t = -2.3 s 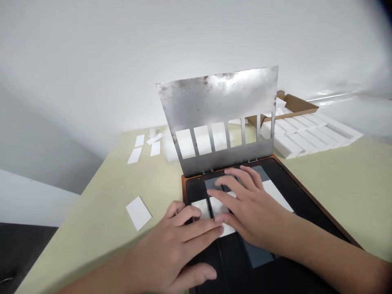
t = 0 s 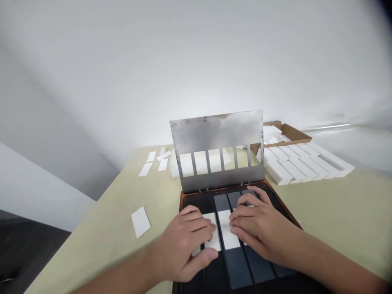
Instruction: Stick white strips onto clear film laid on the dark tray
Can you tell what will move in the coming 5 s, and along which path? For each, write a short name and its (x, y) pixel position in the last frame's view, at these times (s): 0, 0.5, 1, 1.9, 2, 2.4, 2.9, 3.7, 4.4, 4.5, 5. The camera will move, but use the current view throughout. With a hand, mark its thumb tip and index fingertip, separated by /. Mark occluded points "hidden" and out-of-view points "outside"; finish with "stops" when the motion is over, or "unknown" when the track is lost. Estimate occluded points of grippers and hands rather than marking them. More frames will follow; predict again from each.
left hand: (217, 254)/(214, 247) (218, 253)/(228, 231) unknown
right hand: (233, 225)/(232, 230) (230, 259)/(225, 214) (228, 231)/(224, 218) (230, 233)/(221, 208) (230, 231)/(222, 208) (234, 226)/(222, 209) (228, 247)/(221, 210) (233, 221)/(223, 217) (232, 218)/(225, 205) (231, 218)/(226, 210) (229, 252)/(220, 212)

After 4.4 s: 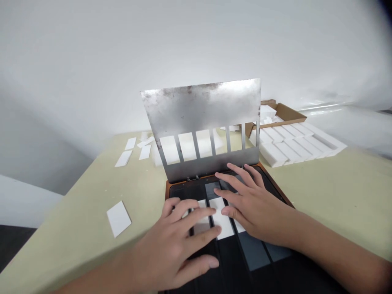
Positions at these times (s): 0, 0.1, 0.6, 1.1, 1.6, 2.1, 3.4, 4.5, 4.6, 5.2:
clear film piece: (243, 220) (243, 220) (243, 220) (243, 220) (243, 220) (243, 220) (243, 220) (243, 220) (243, 220) (241, 211)
left hand: (215, 255)/(222, 232) (214, 251)/(221, 230) (214, 252)/(222, 230) (211, 247)/(220, 238) (212, 243)/(222, 228) (211, 242)/(225, 221) (209, 242)/(222, 226) (229, 223)/(222, 230) (227, 222)/(225, 227) (239, 236)/(245, 221)
right hand: (224, 209)/(216, 195) (223, 209)/(218, 200) (221, 247)/(211, 204) (221, 216)/(212, 207) (229, 213)/(209, 208) (221, 215)/(214, 191) (225, 214)/(218, 216) (245, 197)/(241, 205) (246, 200)/(241, 205) (248, 216)/(242, 211)

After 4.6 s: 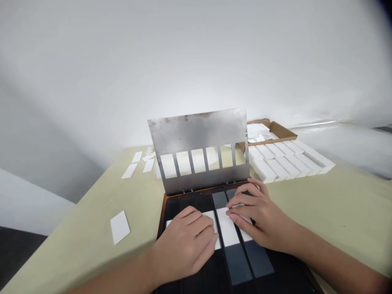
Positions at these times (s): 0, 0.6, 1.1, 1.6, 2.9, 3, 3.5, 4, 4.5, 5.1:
left hand: (215, 233)/(213, 238) (224, 246)/(230, 233) (225, 262)/(230, 252) (229, 264)/(236, 239) (229, 262)/(241, 239) (229, 260)/(240, 234) (230, 269)/(238, 237) (223, 262)/(236, 235) (224, 262)/(237, 235) (224, 257)/(238, 239)
right hand: (232, 213)/(228, 218) (234, 228)/(230, 223) (233, 253)/(220, 217) (236, 220)/(219, 200) (232, 212)/(219, 210) (233, 212)/(219, 209) (229, 212)/(225, 209) (231, 215)/(226, 218) (232, 219)/(225, 220) (254, 190)/(248, 200)

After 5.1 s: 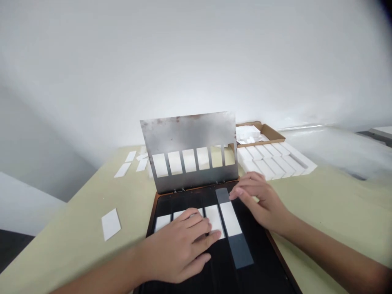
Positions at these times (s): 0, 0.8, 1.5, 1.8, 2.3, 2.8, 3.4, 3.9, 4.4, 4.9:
clear film piece: (232, 222) (233, 218) (234, 216) (233, 217) (231, 215) stops
left hand: (209, 255)/(223, 238) (231, 242)/(235, 231) unknown
right hand: (239, 191)/(232, 201) (240, 242)/(228, 211) (248, 218)/(230, 207) (238, 245)/(224, 206) (235, 215)/(224, 204) (233, 224)/(223, 206) (236, 214)/(224, 207) (234, 232)/(224, 207) (234, 214)/(224, 208) (228, 200)/(220, 188)

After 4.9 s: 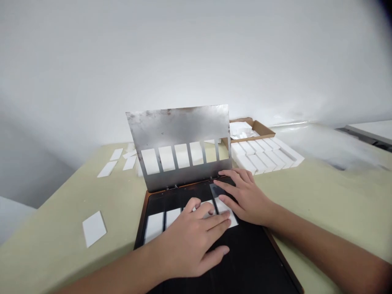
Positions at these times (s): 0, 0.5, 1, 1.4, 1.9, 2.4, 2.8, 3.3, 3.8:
white rectangular strip: (154, 228) (154, 228) (154, 228) (154, 228) (154, 228) (154, 228) (154, 228) (153, 230) outside
white rectangular strip: (227, 212) (227, 212) (227, 212) (227, 212) (227, 212) (227, 212) (227, 212) (225, 214) (251, 286)
left hand: (230, 246)/(235, 221) (228, 244)/(235, 222) (226, 241)/(235, 221) (224, 238)/(231, 221) (220, 231)/(231, 221) (221, 231)/(233, 218) (225, 244)/(229, 221) (174, 254)/(179, 216) outside
right hand: (222, 193)/(215, 182) (223, 197)/(219, 194) (224, 202)/(221, 202) (226, 207)/(220, 209) (226, 208)/(220, 209) (226, 208)/(221, 209) (232, 202)/(233, 211) (223, 232)/(213, 202) outside/(236, 284)

